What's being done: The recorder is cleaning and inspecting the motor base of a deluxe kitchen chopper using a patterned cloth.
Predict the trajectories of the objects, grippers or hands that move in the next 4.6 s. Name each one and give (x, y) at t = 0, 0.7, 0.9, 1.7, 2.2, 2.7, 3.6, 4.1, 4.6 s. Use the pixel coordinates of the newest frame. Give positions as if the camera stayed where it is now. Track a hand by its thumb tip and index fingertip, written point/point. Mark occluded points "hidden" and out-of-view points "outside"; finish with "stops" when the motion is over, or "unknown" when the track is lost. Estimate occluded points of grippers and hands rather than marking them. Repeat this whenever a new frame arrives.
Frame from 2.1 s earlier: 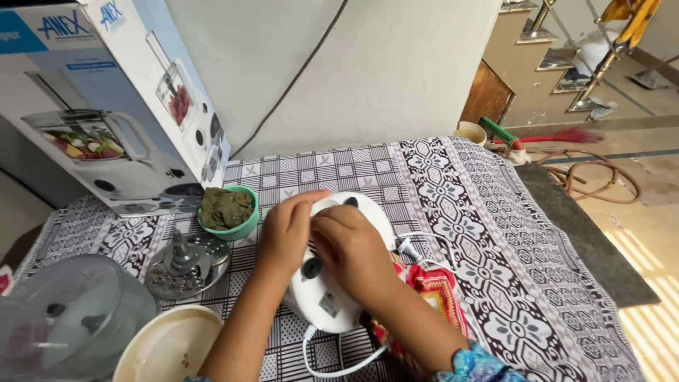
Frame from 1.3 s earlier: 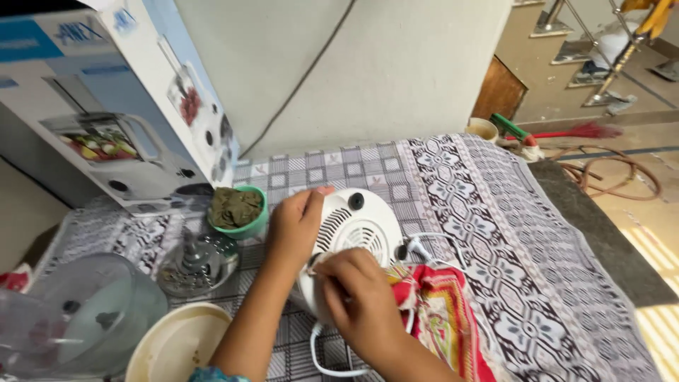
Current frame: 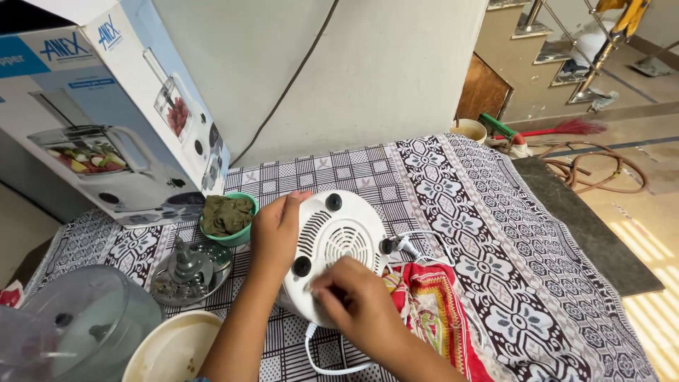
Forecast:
white chopper motor base: (335, 255) (333, 261) (332, 266) (329, 265) (326, 263) (320, 265) (329, 263) (333, 258) (336, 261)
red patterned cloth: (433, 312) (425, 317) (423, 313) (416, 331) (396, 316) (418, 305) (437, 309) (428, 316) (430, 325)
left hand: (297, 194)/(310, 194) (309, 211)/(312, 197) (312, 213)/(314, 197) (310, 213)/(314, 196) (304, 211)/(309, 193) (301, 215)/(306, 196) (298, 217)/(303, 197) (301, 214)/(305, 197) (309, 213)/(314, 198)
right hand: (321, 287)/(324, 284) (359, 221)/(359, 216) (352, 206)/(349, 198) (346, 225)/(339, 212) (342, 202)/(339, 207) (332, 203)/(336, 199) (364, 266)/(366, 259) (318, 303)/(311, 298) (323, 329)/(315, 330)

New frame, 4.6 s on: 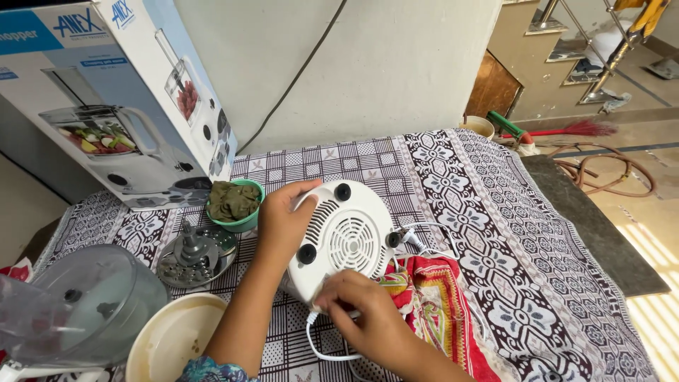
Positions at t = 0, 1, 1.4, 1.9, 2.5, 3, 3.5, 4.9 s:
white chopper motor base: (342, 244) (342, 246) (341, 248) (340, 247) (338, 247) (332, 248) (329, 250) (322, 240)
left hand: (316, 196)/(321, 181) (316, 196)/(321, 182) (317, 197)/(322, 182) (316, 195)/(321, 180) (312, 195)/(317, 180) (303, 198)/(308, 183) (301, 200)/(306, 184) (292, 194)/(298, 178)
right hand: (328, 309)/(320, 309) (328, 295)/(321, 286) (358, 287)/(358, 281) (380, 296)/(377, 290) (388, 276)/(389, 277) (386, 283)/(387, 282) (379, 268)/(379, 267) (386, 253)/(391, 251)

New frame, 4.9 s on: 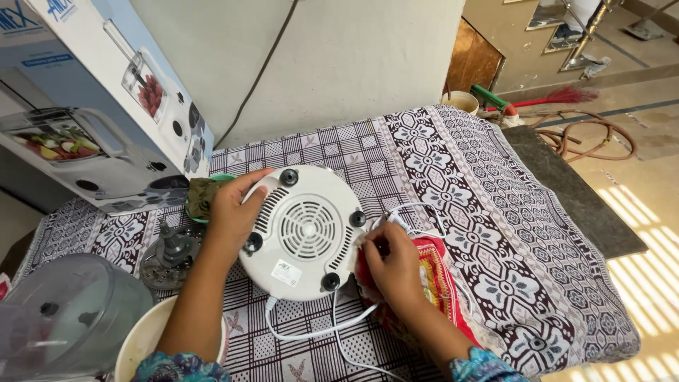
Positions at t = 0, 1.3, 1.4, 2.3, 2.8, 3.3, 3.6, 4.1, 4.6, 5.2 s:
white chopper motor base: (302, 232) (302, 234) (304, 234) (302, 239) (300, 239) (297, 238) (298, 239) (317, 241) (319, 229) (281, 242)
red patterned cloth: (426, 281) (410, 296) (408, 297) (405, 302) (421, 282) (420, 293) (416, 284) (416, 278) (425, 279) (424, 279)
left hand: (267, 188)/(273, 170) (270, 188)/(276, 170) (270, 188)/(276, 169) (280, 191)/(286, 173) (264, 193)/(269, 176) (255, 197)/(258, 180) (253, 202)/(256, 182) (286, 207)/(275, 188) (247, 205)/(262, 195) (250, 189)/(239, 178)
right hand: (367, 240)/(372, 238) (367, 228)/(362, 217) (368, 228)/(363, 216) (337, 199)/(328, 189) (366, 217)/(358, 213) (352, 278)/(356, 258) (347, 271)/(338, 268) (364, 243)/(342, 243) (390, 220)/(373, 209) (362, 248)/(366, 232)

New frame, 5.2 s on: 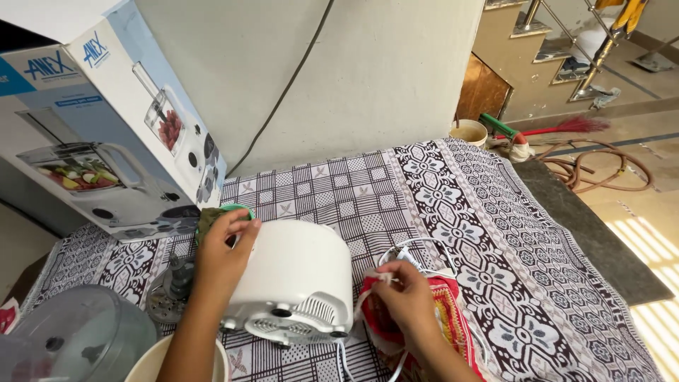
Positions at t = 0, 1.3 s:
right hand: (373, 288)/(376, 270) (381, 268)/(373, 281)

